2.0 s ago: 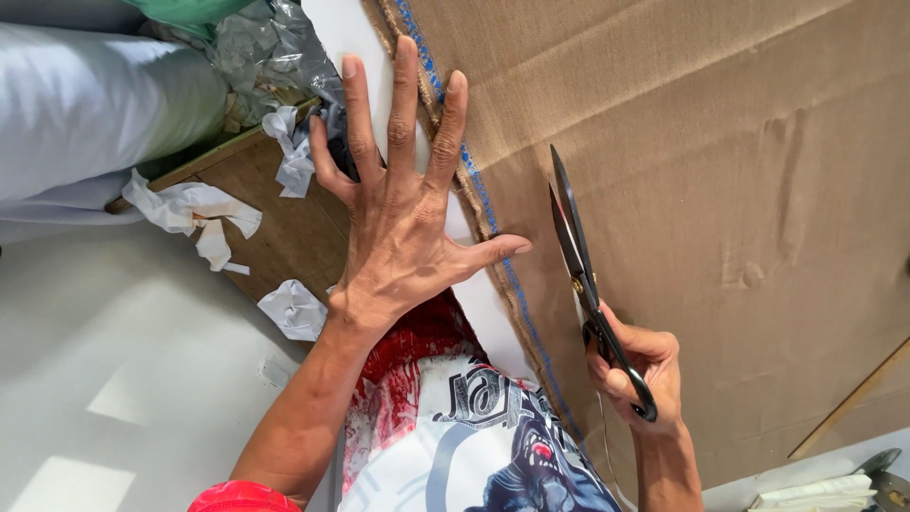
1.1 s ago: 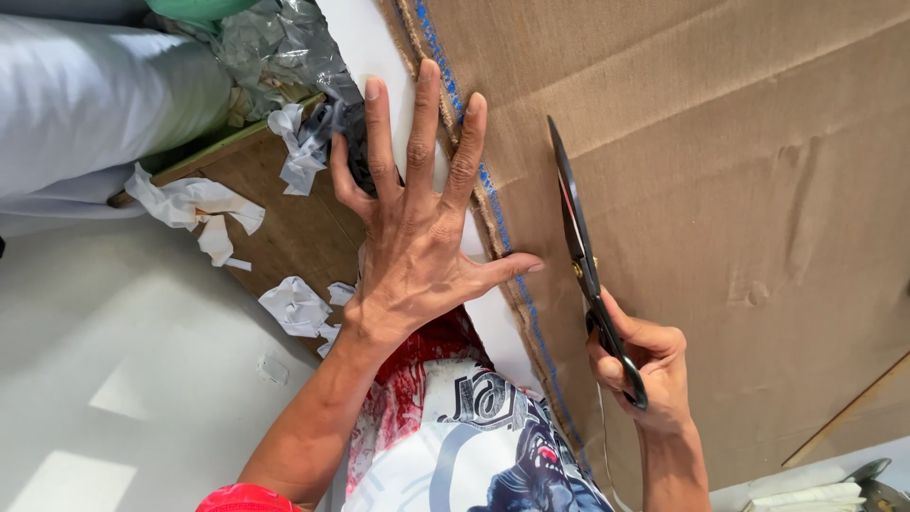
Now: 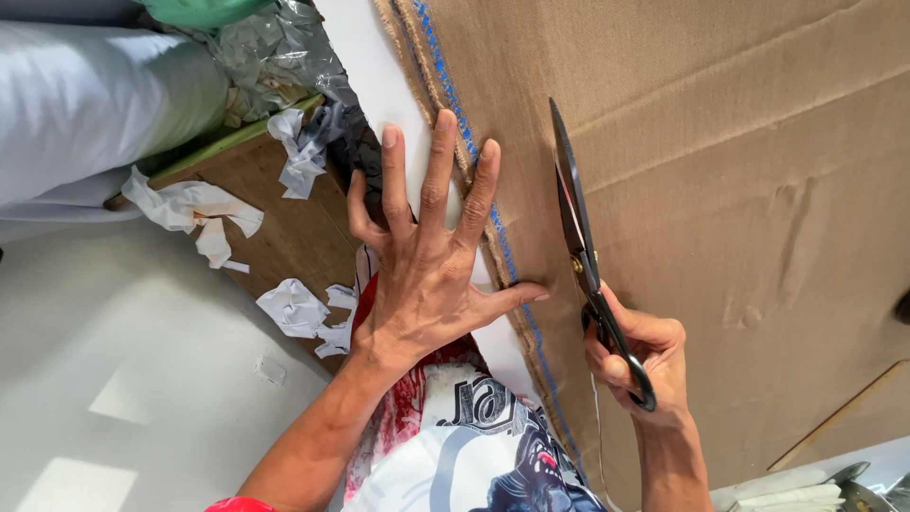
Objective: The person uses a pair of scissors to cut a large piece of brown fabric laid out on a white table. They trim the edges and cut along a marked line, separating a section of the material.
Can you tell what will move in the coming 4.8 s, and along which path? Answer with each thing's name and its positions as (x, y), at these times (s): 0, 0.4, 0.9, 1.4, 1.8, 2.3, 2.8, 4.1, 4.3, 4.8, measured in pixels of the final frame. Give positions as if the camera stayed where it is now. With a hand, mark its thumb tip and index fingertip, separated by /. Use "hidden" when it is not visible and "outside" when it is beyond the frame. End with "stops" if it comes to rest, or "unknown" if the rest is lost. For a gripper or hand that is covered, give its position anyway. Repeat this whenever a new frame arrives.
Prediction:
black tailor's scissors: (584, 265) (585, 255) (580, 248) (585, 252) (582, 232) (584, 229) (577, 211) (570, 162) (568, 138) (568, 120)
left hand: (556, 300)/(495, 150) (554, 302)/(495, 154) (553, 305)/(497, 158) (544, 146)/outside (542, 149)/outside (546, 152)/outside (550, 152)/outside (536, 138)/outside (534, 138)/outside (541, 141)/outside
right hand: (607, 366)/(597, 289) (612, 361)/(599, 280) (596, 349)/(598, 275) (612, 356)/(603, 277) (614, 340)/(597, 259) (601, 333)/(600, 255) (597, 319)/(596, 240) (588, 282)/(589, 195) (599, 264)/(587, 179) (604, 248)/(588, 161)

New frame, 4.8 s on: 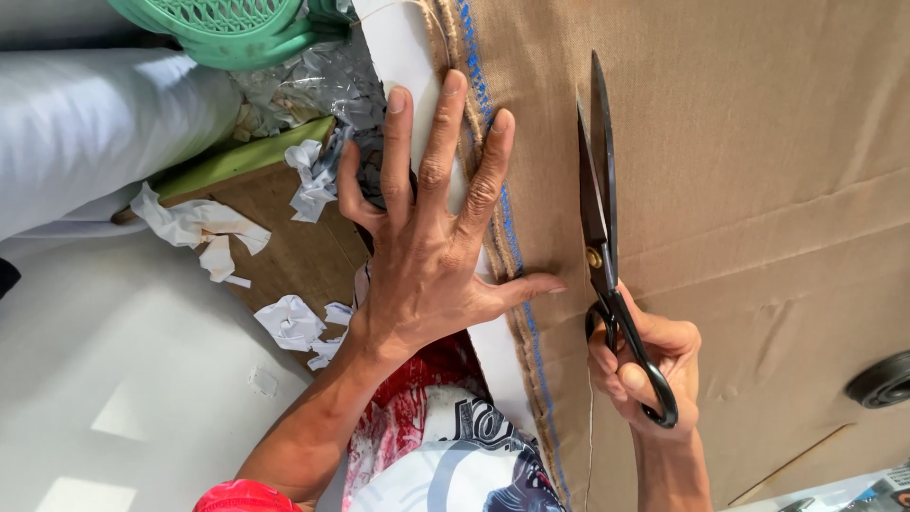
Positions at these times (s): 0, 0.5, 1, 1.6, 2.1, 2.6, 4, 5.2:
black tailor's scissors: (601, 257) (600, 237) (603, 216) (573, 366) (693, 501) outside (508, 324) (334, 173)
brown fabric strip with blue edge: (555, 316) (555, 316) (555, 316) (555, 316) (526, 302) (594, 500) outside outside
left hand: (583, 286)/(508, 123) (585, 287)/(511, 121) (588, 285)/(513, 120) (472, 350)/(384, 262) (568, 440)/(597, 437) unknown
right hand: (627, 377)/(615, 291) (620, 360)/(617, 273) (614, 340)/(620, 252) (567, 448)/(585, 383) outside outside (434, 424)/(497, 362) (206, 284)/(296, 216)

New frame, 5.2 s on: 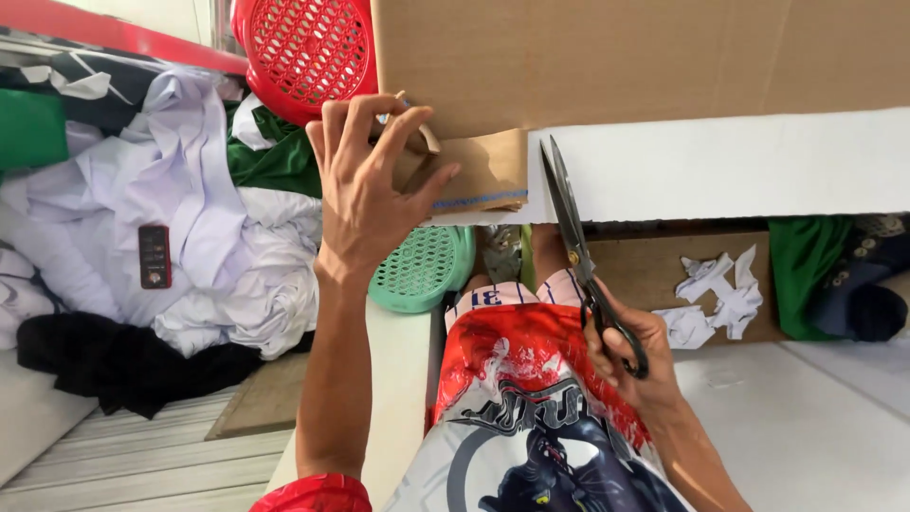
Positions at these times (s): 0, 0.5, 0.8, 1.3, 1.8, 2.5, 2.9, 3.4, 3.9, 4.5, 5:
black tailor's scissors: (579, 259) (548, 238) (541, 235) (539, 225) (540, 228) (539, 205) (544, 180) (546, 159) (543, 144) (544, 116) (543, 96)
right hand: (605, 338)/(592, 286) (542, 318)/(555, 271) (534, 315)/(545, 264) (526, 303)/(540, 253) (527, 314)/(550, 259) (524, 291)/(548, 240) (540, 265)/(551, 215) (543, 246)/(552, 196) (543, 226)/(552, 182) (546, 198)/(554, 155) (543, 179)/(550, 136)

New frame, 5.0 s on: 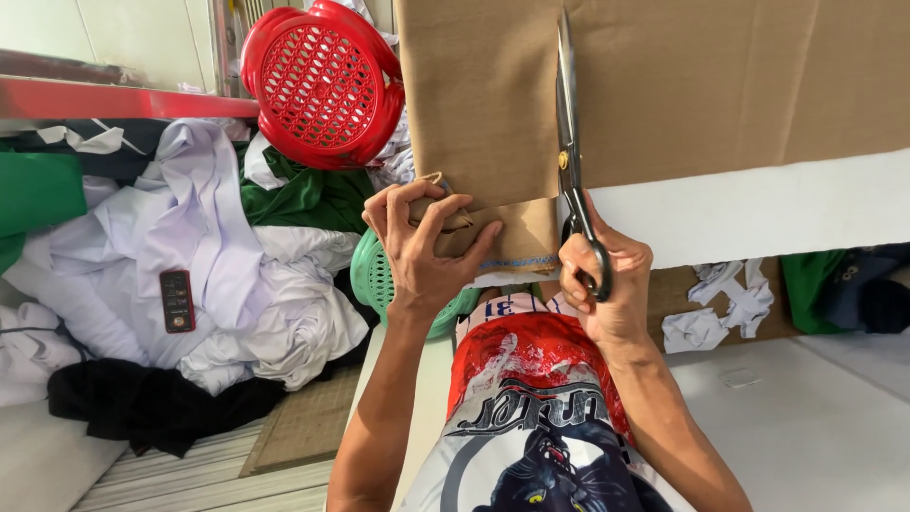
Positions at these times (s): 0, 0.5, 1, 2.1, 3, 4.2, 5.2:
black tailor's scissors: (569, 161) (571, 135) (575, 109) (574, 98) (753, 246) outside outside
brown fabric strip with blue edge: (509, 236) (514, 233) (514, 235) (519, 233) (592, 232) hidden hidden
left hand: (497, 219)/(467, 200) (497, 216)/(469, 198) (495, 216)/(466, 201) (501, 219)/(473, 199) (637, 162)/(620, 118) outside outside
right hand: (574, 241)/(577, 197) (577, 219)/(576, 178) (587, 192)/(575, 161) (581, 185)/(578, 162) (804, 320)/(770, 272) outside outside

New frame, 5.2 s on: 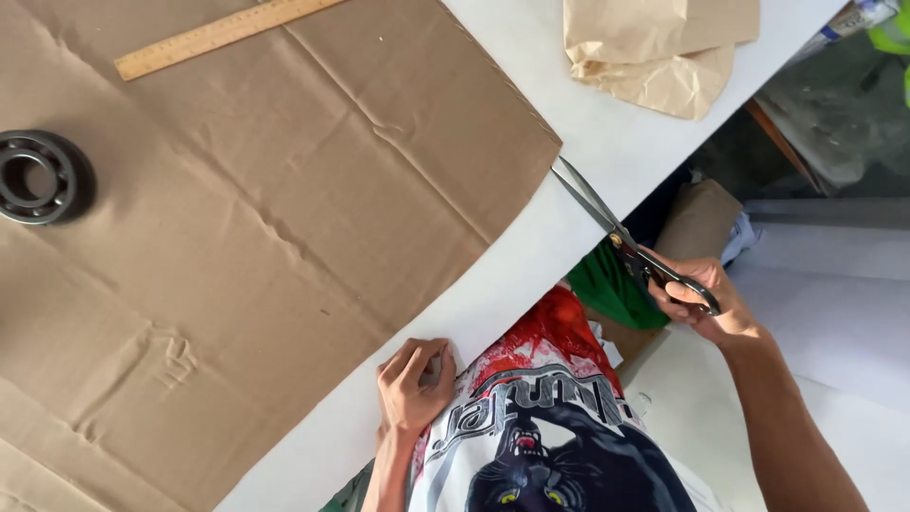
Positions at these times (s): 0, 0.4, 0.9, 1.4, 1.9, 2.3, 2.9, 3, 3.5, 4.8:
black tailor's scissors: (621, 239) (613, 215) (606, 206) (603, 200) (601, 199) (601, 199) (596, 196) (593, 192) (592, 190) (569, 170)
left hand: (441, 346)/(446, 352) (427, 201)/(413, 191) (467, 165)/(411, 131) (465, 158)/(409, 135) (458, 158)/(408, 134) (456, 159)/(408, 135) (457, 156)/(408, 132) stops
right hand: (666, 289)/(634, 253) (681, 244)/(639, 231) (654, 252)/(631, 218) (643, 245)/(638, 223) (645, 246)/(633, 226) (641, 248)/(654, 252) (636, 241)/(643, 245) (634, 240)/(615, 214) (637, 239)/(613, 202) (620, 222)/(594, 180)

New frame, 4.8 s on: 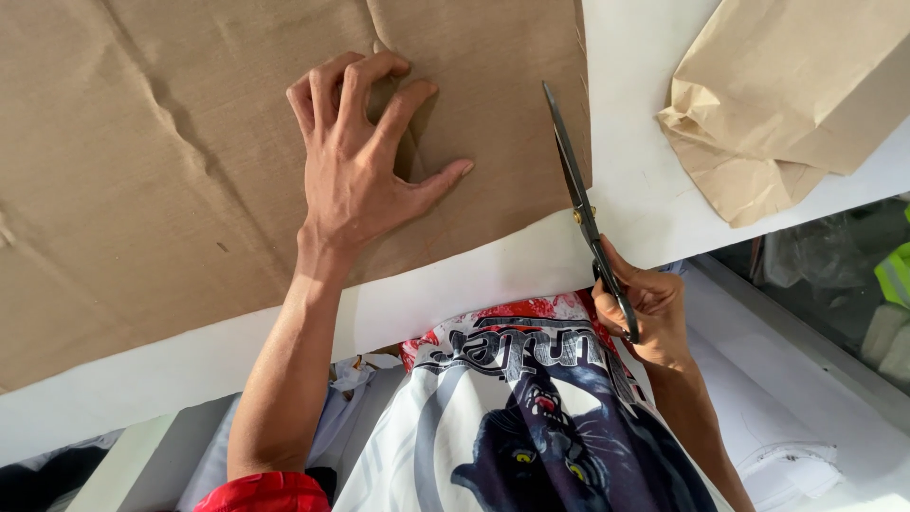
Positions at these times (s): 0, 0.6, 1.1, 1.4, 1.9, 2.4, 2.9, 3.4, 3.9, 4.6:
black tailor's scissors: (584, 216) (580, 202) (584, 205) (583, 205) (581, 193) (578, 187) (575, 178) (567, 160) (563, 142) (558, 120)
right hand: (600, 305)/(603, 243) (590, 286)/(598, 227) (594, 288)/(602, 225) (605, 287)/(604, 227) (599, 275)/(597, 214) (594, 276)/(594, 212) (588, 271)/(593, 205) (581, 252)/(584, 187) (574, 241)/(584, 170) (570, 219)/(577, 149)

